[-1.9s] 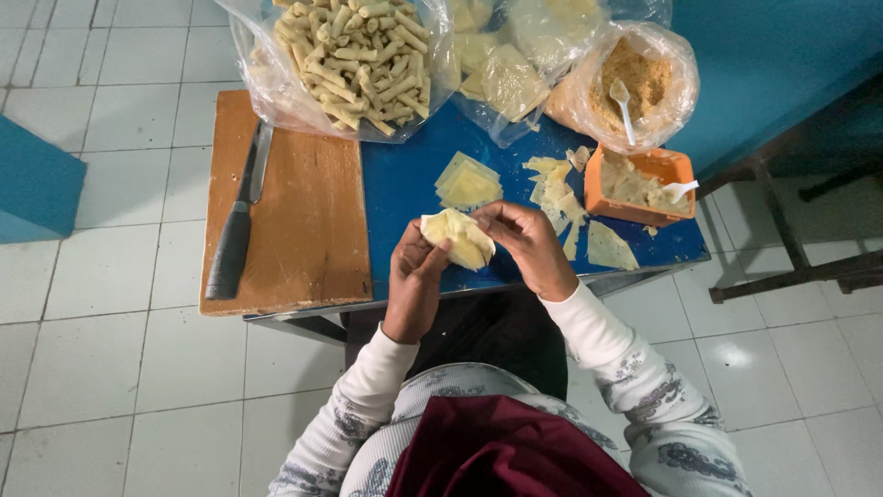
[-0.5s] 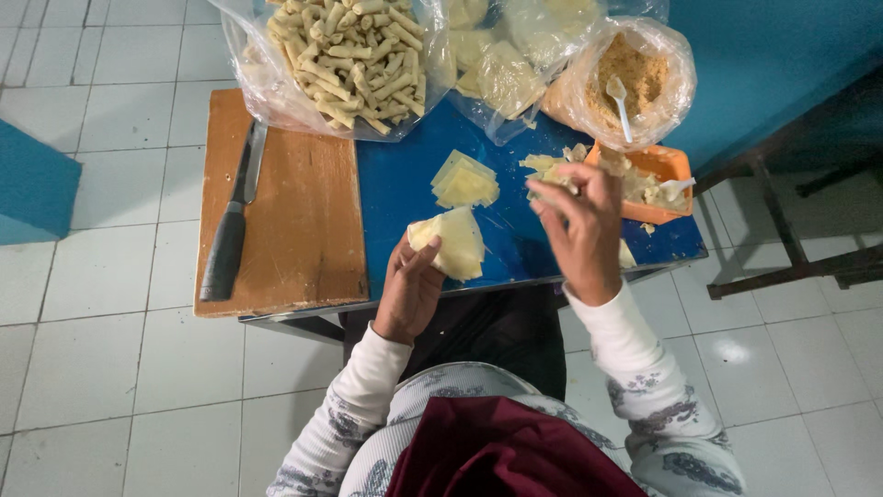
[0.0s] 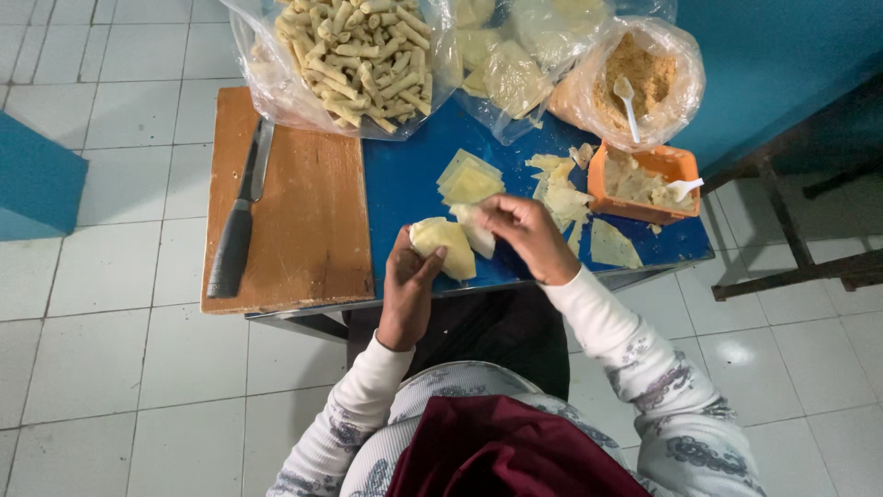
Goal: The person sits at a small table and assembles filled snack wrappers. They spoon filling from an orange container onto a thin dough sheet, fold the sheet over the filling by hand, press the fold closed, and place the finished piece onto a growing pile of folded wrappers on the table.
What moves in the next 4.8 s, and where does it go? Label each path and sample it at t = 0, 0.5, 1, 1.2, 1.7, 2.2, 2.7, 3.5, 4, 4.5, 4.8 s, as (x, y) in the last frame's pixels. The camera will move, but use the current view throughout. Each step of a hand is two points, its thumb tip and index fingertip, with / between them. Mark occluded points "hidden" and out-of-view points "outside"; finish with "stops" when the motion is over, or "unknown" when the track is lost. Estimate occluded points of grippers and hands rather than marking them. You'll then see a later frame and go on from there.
small stack of dough sheets: (443, 246) (432, 243) (426, 241) (431, 237) (441, 233) (440, 239) (440, 241) (424, 242) (431, 240) (439, 232) (441, 239)
thin square dough sheet: (475, 229) (469, 193) (472, 196) (473, 196) (473, 196) (473, 196) (473, 196) hidden hidden hidden hidden
thin square dough sheet: hidden hidden hidden hidden hidden hidden (459, 226) (467, 204) (469, 204) stops
left hand: (443, 248)/(440, 230) (410, 246)/(421, 231) (393, 241)/(414, 228) (397, 239)/(417, 225) (443, 241)/(442, 219) (444, 243)/(437, 224) (439, 247)/(429, 224) (415, 248)/(411, 230) (412, 241)/(418, 227) (420, 236)/(430, 223) (435, 241)/(433, 235)
right hand: (479, 217)/(473, 217) (478, 208)/(472, 199) (478, 217)/(463, 204) (479, 208)/(468, 198) (454, 240)/(453, 233) (467, 234)/(456, 241) (477, 227)/(478, 232) (476, 224)/(473, 217) (473, 231)/(470, 215) (469, 233)/(468, 216) (458, 235)/(460, 230)

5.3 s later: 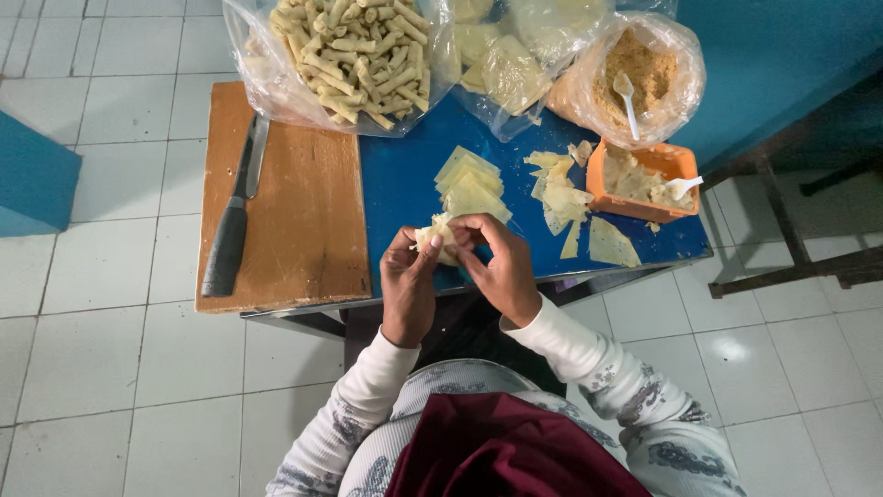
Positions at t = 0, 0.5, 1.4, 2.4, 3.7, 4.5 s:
thin dough snack wrapper: hidden hidden hidden hidden (454, 255) (422, 259)
thin square dough sheet: hidden (510, 177) (562, 198) stops
thin square dough sheet: hidden hidden hidden hidden (489, 218) (473, 235)
left hand: (434, 239)/(430, 242) (406, 241)/(408, 246) (407, 238)/(424, 231) (419, 250)/(417, 240) (430, 266)/(429, 253) (410, 260)/(406, 247)
right hand: (455, 244)/(457, 226) (520, 176)/(514, 172) (459, 253)/(459, 230) (495, 227)/(484, 214) (521, 206)/(512, 206) (473, 261)/(467, 246)

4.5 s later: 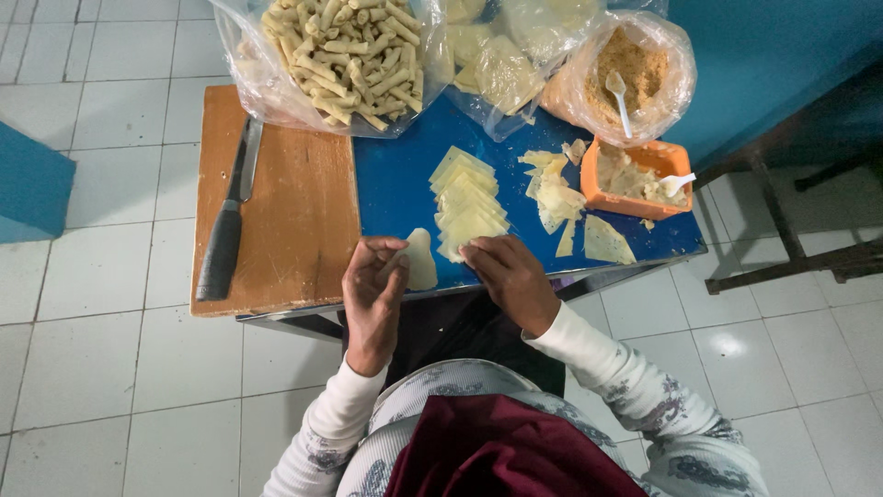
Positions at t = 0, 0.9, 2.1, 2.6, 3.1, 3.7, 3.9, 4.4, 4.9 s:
thin dough snack wrapper: (418, 260) (471, 246) (482, 249) stops
left hand: (406, 260)/(403, 248) (460, 249)/(453, 226) (477, 277)/(473, 248) (466, 267)/(458, 231) (470, 276)/(458, 231) (469, 264)/(461, 239) (472, 268)/(462, 245) (471, 258)/(459, 236) (475, 256)/(457, 225)
right hand: (470, 261)/(463, 246) (488, 239)/(494, 224) (574, 208)/(598, 190) (517, 244)/(480, 210) (519, 240)/(492, 215) (514, 234)/(467, 211) (513, 224)/(468, 199) (502, 205)/(454, 184) (518, 207)/(466, 189)

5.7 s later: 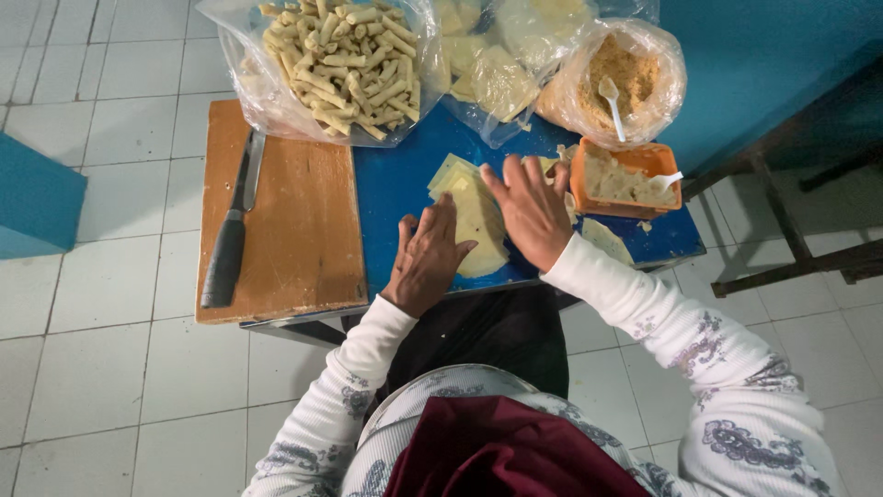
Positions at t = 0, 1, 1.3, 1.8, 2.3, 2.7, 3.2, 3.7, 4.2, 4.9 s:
left hand: (475, 245)/(451, 199) (474, 240)/(452, 207) (475, 240)/(453, 206) (475, 237)/(452, 203) (467, 240)/(449, 205) (463, 246)/(448, 207) (459, 243)/(448, 205) (461, 244)/(447, 200) (539, 254)/(542, 212) (554, 266)/(543, 213)
right hand: (505, 194)/(482, 165) (496, 180)/(443, 163) (493, 163)/(436, 147) (502, 179)/(440, 150) (511, 175)/(478, 159) (514, 251)/(476, 226) (588, 193)/(564, 163) (561, 279)/(542, 232) (562, 276)/(552, 224) (595, 285)/(578, 240)

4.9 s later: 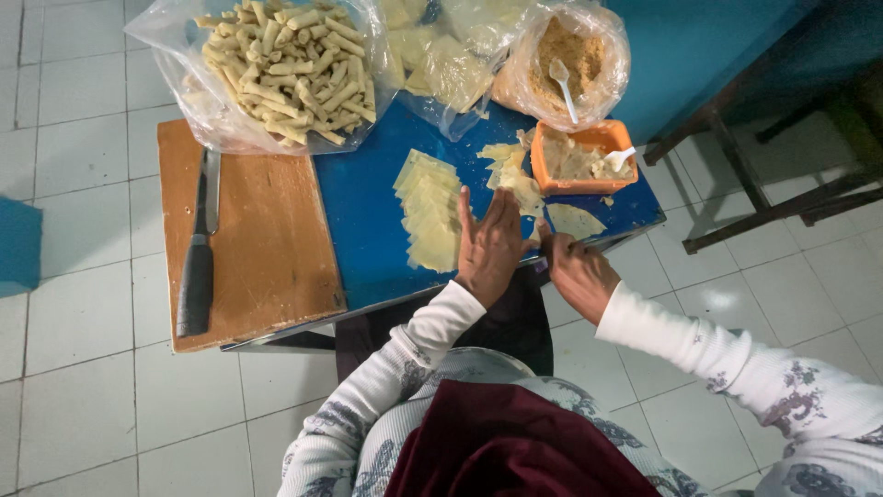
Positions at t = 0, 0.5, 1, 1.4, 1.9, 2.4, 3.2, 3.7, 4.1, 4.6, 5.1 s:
white plastic spoon with crumbs: (564, 86) (564, 86) (581, 72) (564, 51) (573, 91) (582, 87) (471, 248) (491, 239) (567, 78) (559, 84) (559, 84)
thin dough snack wrapper: (433, 248) (433, 248) (433, 248) (433, 248) (433, 248) (433, 248) (433, 248) (433, 248) (433, 248) (454, 246) (452, 249)
left hand: (528, 246)/(512, 197) (520, 213)/(517, 192) (434, 250)/(421, 229) (429, 261)/(406, 246) (428, 261)/(412, 255) (425, 263)/(420, 258) (426, 261)/(409, 238) (424, 258)/(411, 232) (429, 255)/(425, 234) (450, 273)/(441, 254) (448, 284)/(450, 269)
right hand: (570, 260)/(548, 218) (591, 127)/(597, 118) (601, 92)/(602, 79) (582, 51)/(575, 50) (601, 111)/(599, 104) (615, 107)/(612, 99) (516, 253)/(506, 245) (546, 249)/(530, 241) (592, 100)/(591, 90) (487, 257)/(487, 245) (474, 257)/(467, 242)

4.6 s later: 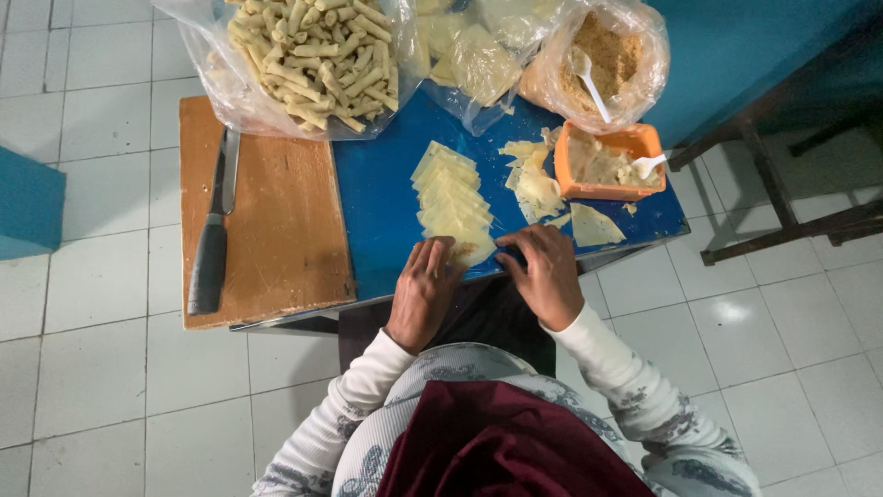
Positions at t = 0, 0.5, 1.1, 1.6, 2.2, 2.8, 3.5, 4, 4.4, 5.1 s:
thin dough snack wrapper: (469, 247) (467, 250) (466, 245) (462, 244) (460, 240) (456, 235) (455, 225) (452, 136) hidden hidden
left hand: (461, 269)/(454, 249) (459, 279)/(461, 265) (450, 259)/(454, 252) (457, 257)/(455, 254) (449, 244)/(455, 242) (452, 252)/(451, 232) (476, 280)/(467, 238) (486, 285)/(482, 240) (486, 285)/(483, 239) (474, 282)/(475, 244)
right hand: (499, 255)/(501, 243) (487, 254)/(481, 239) (475, 242)/(475, 236) (469, 254)/(467, 242) (469, 242)/(468, 232) (480, 259)/(464, 231) (461, 225)/(443, 198) (450, 131)/(448, 99) (546, 26)/(531, 31) (566, 85)/(563, 72)

